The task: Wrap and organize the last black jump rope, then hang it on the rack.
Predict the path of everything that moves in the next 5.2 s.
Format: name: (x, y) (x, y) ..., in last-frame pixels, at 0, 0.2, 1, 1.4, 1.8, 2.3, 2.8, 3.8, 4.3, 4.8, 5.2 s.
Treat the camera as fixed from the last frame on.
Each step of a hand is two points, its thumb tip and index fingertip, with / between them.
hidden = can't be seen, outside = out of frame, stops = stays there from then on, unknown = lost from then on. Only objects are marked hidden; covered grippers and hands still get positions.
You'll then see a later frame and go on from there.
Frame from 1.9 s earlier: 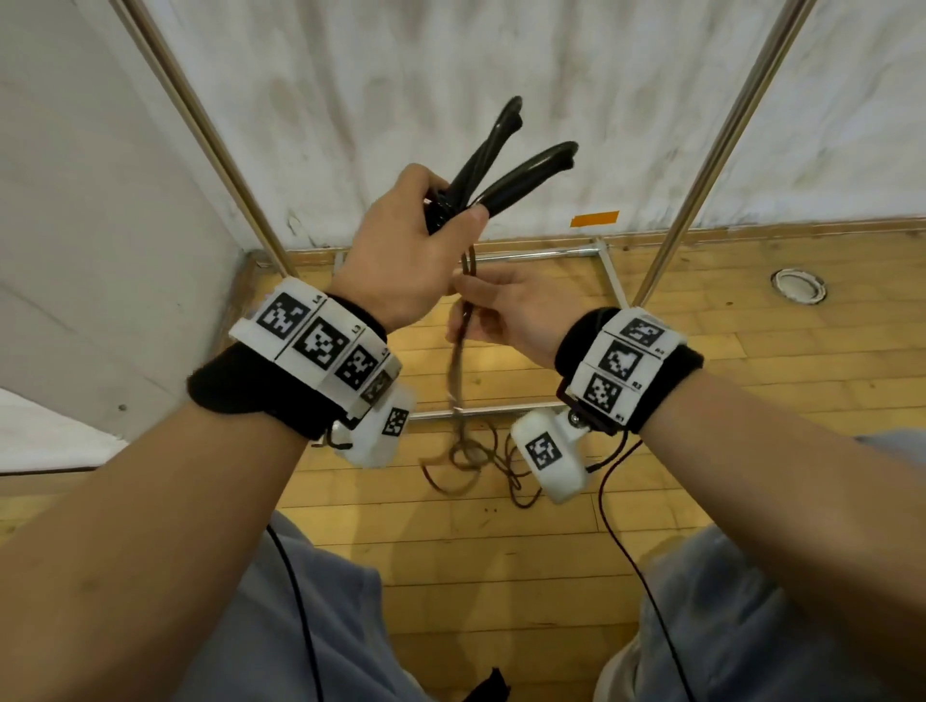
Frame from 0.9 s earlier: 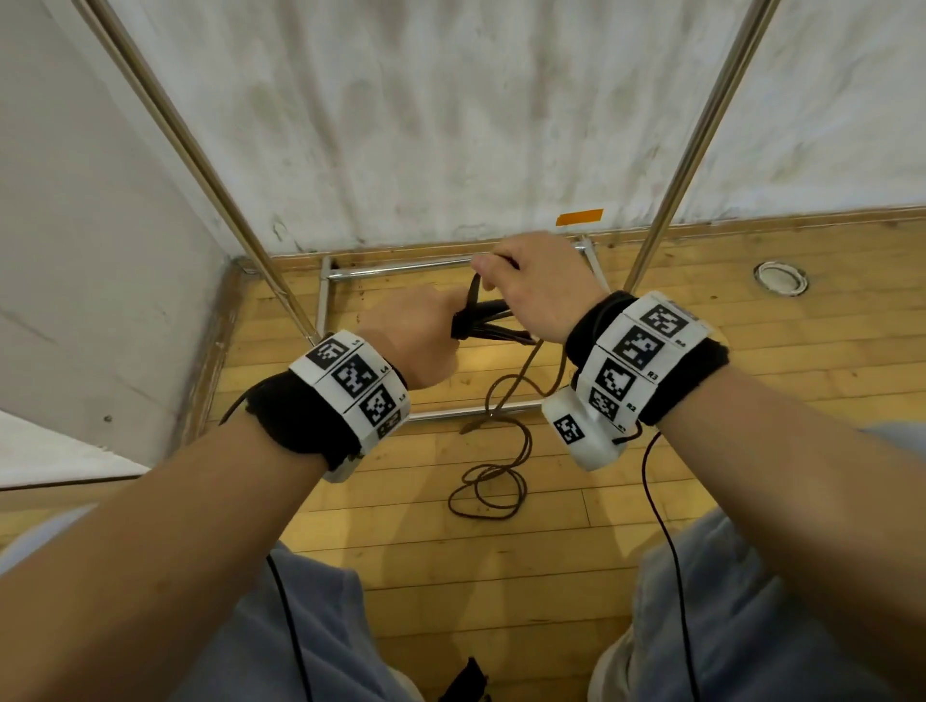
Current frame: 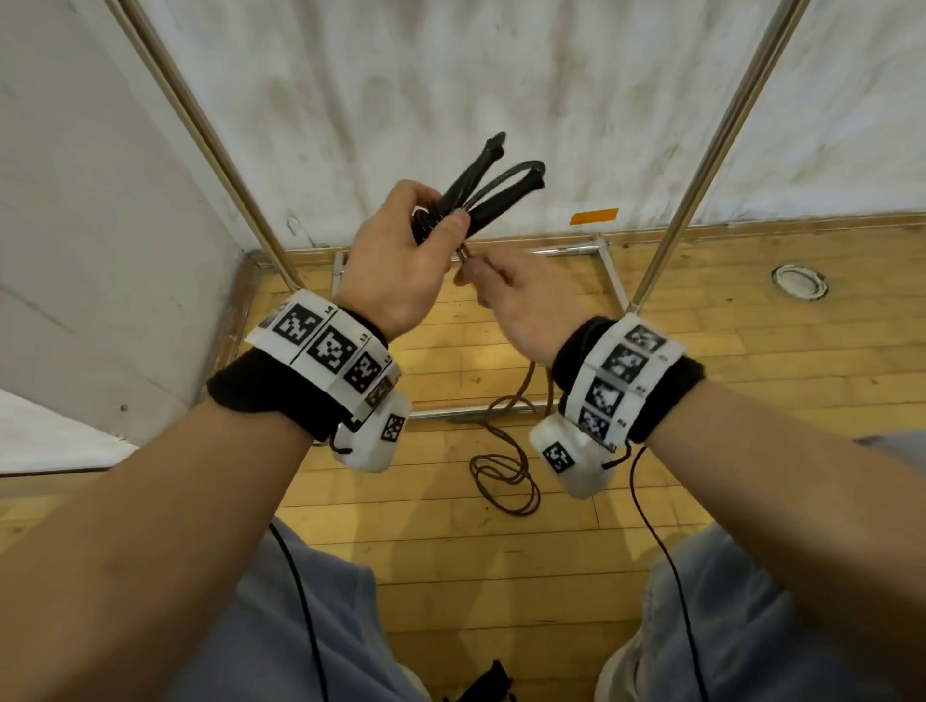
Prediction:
black jump rope: (440, 220) (464, 247) (412, 261) (474, 304) (481, 304) (460, 234) (482, 221) (470, 295) (503, 295) (453, 225) (473, 232)
left hand: (460, 207)/(447, 208) (493, 236)/(478, 242) (423, 274)/(403, 242) (494, 316)/(464, 305) (516, 315)/(502, 305) (494, 234)/(480, 211) (515, 212)/(500, 249) (475, 311)/(462, 284) (534, 306)/(524, 278) (487, 224)/(461, 218) (508, 228)/(494, 230)
right hand: (468, 261)/(463, 290) (487, 284)/(487, 288) (469, 284)/(483, 318) (498, 234)/(508, 272) (512, 229)/(521, 257) (499, 243)/(491, 282) (488, 268)/(486, 263) (498, 257)/(515, 296) (520, 216)/(541, 262) (491, 253)/(481, 281) (469, 316)/(457, 316)

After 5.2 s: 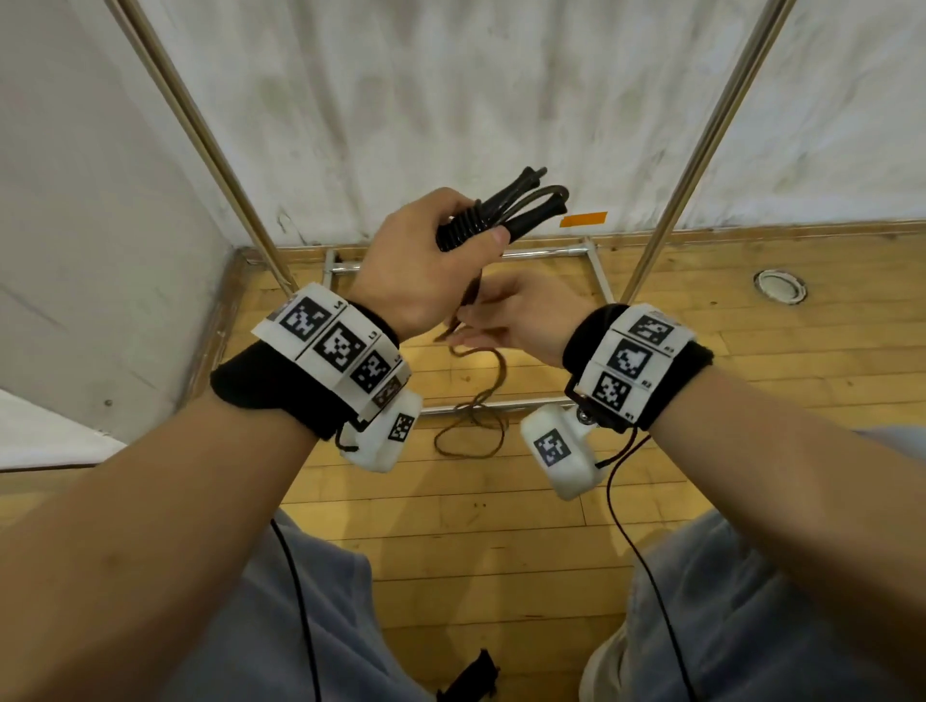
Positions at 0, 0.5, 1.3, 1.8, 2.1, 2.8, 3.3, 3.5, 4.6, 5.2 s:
black jump rope: (464, 227) (414, 239) (494, 298) (477, 252) (459, 232) (417, 230) (468, 300) (491, 306) (448, 238) (468, 291)
left hand: (499, 223)/(485, 226) (433, 247)/(409, 221) (515, 311)/(489, 304) (507, 258)/(476, 250) (491, 232)/(470, 226) (444, 241)/(416, 214) (477, 314)/(482, 287) (517, 323)/(502, 298) (473, 239)/(452, 213) (473, 301)/(472, 278)
right hand: (460, 310)/(448, 310) (465, 287)/(484, 312) (499, 224)/(516, 260) (505, 250)/(505, 263) (472, 273)/(464, 289) (477, 276)/(483, 310) (477, 258)/(496, 296) (498, 231)/(518, 274) (467, 294)/(451, 310) (486, 248)/(503, 288)

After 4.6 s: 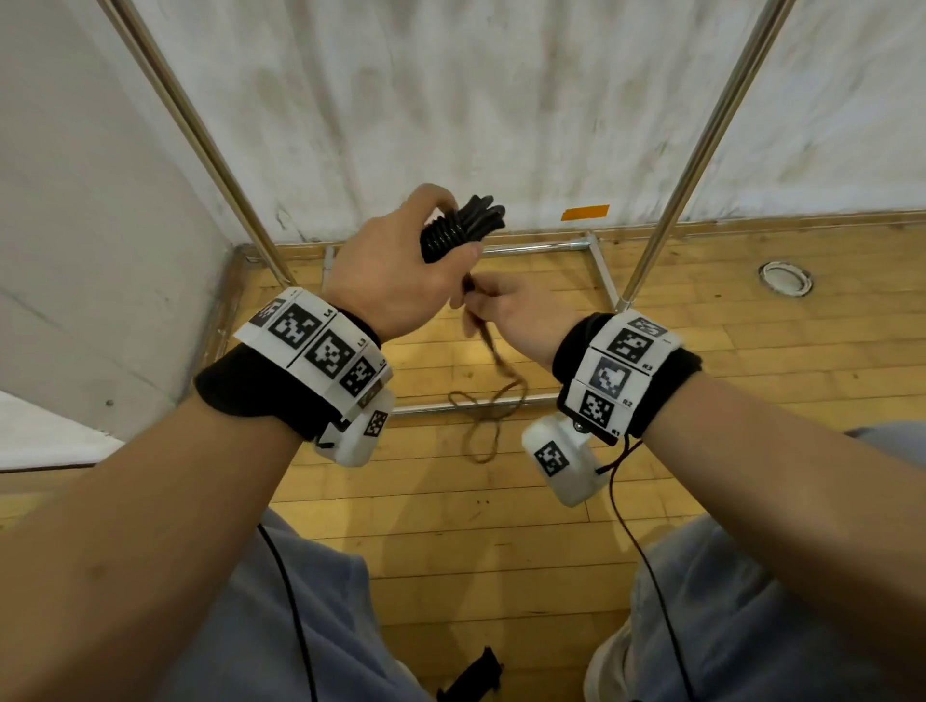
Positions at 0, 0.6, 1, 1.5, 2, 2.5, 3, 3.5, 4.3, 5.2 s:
black jump rope: (447, 234) (468, 288) (490, 293) (470, 245) (445, 244) (436, 272) (471, 300) (467, 241) (444, 249) (444, 287)
left hand: (473, 235)/(452, 209) (474, 298)/(472, 275) (532, 311)/(502, 294) (500, 248)/(470, 229) (455, 256)/(433, 222) (444, 284)/(436, 262) (511, 320)/(500, 285) (502, 250)/(462, 253) (465, 256)/(424, 241) (452, 298)/(443, 293)
right hand: (467, 291)/(451, 308) (487, 244)/(504, 285) (490, 224)/(514, 271) (501, 248)/(489, 273) (463, 297)/(451, 315) (459, 312)/(473, 330) (471, 257)/(481, 279) (489, 253)/(472, 266) (464, 275)/(461, 306) (473, 266)/(486, 291)

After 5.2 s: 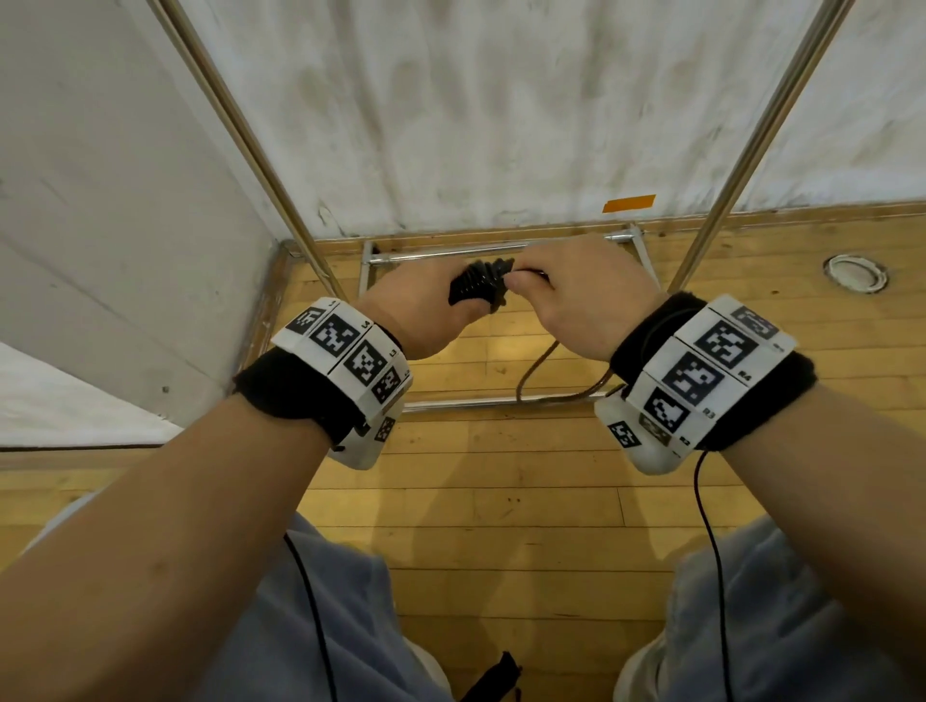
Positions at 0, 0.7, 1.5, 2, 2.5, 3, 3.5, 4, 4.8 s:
black jump rope: (476, 284) (525, 273) (483, 214) (486, 222) (474, 238) (496, 291) (540, 328) (565, 264) (519, 194)
left hand: (485, 295)/(475, 289) (561, 288)/(540, 282) (524, 223)/(469, 225) (498, 243)/(477, 227) (477, 257)/(451, 237) (486, 306)/(474, 286) (573, 354)/(543, 335) (606, 297)/(578, 291) (529, 210)/(512, 201)
right hand: (506, 262)/(519, 288) (521, 216)/(523, 258) (500, 276)/(491, 297) (523, 264)/(506, 285) (494, 303)/(495, 321) (516, 319)/(518, 313) (538, 297)/(531, 304) (558, 256)/(579, 260) (545, 222)/(544, 253)

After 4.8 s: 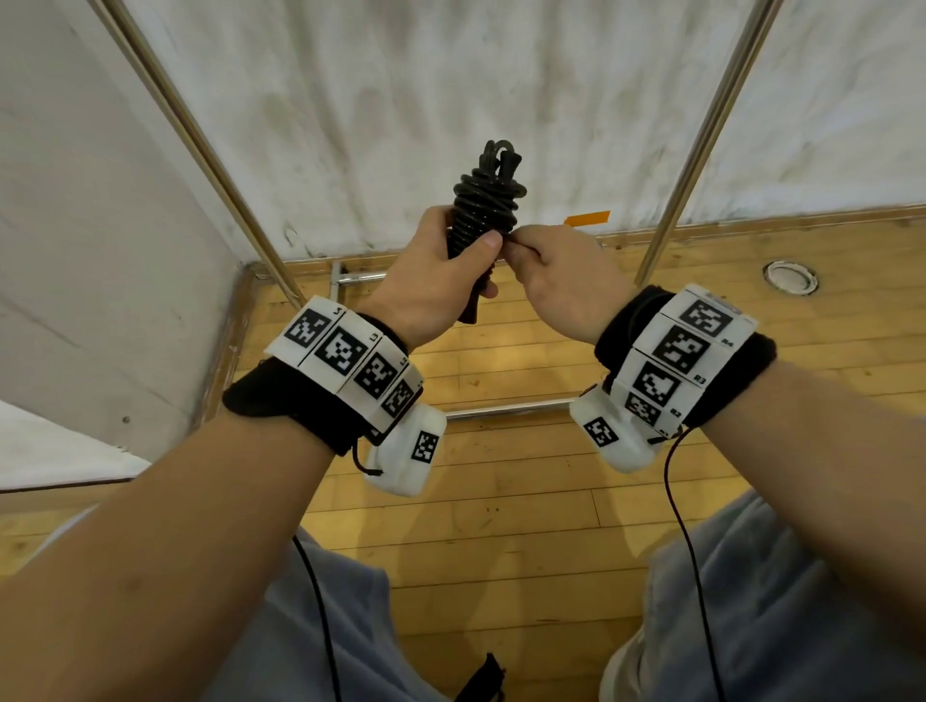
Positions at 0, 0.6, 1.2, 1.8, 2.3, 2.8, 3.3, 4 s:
black jump rope: (482, 211) (454, 203) (466, 210) (481, 227) (478, 229) (478, 241) (471, 222) (468, 232)
left hand: (491, 226)/(476, 218) (479, 214)/(445, 215) (478, 215)/(451, 220) (503, 248)/(464, 233) (490, 258)/(463, 237) (490, 265)/(465, 242) (493, 237)/(454, 223) (489, 251)/(455, 228)
right hand: (506, 236)/(508, 266) (519, 225)/(496, 253) (510, 245)/(512, 279) (516, 227)/(515, 258) (502, 228)/(504, 238) (496, 247)/(506, 256) (504, 235)/(493, 225) (495, 261)/(494, 257)

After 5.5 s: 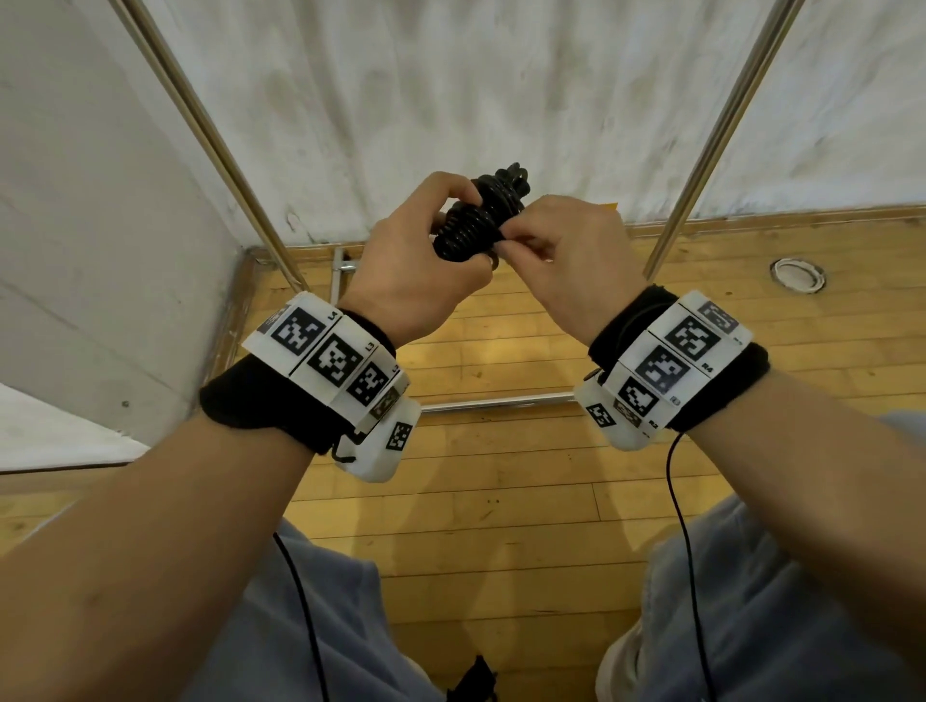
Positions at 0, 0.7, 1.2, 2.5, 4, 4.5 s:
black jump rope: (473, 224) (493, 229) (494, 219) (497, 201) (477, 222) (468, 237)
left hand: (485, 258)/(487, 198) (503, 259)/(505, 209) (506, 241)/(499, 208) (516, 180)/(498, 183) (530, 208)/(499, 213) (513, 218)/(484, 224)
right hand: (500, 238)/(496, 241) (517, 251)/(528, 252) (508, 252)/(517, 238) (520, 231)/(515, 256) (535, 219)/(515, 247) (535, 211)/(514, 234)

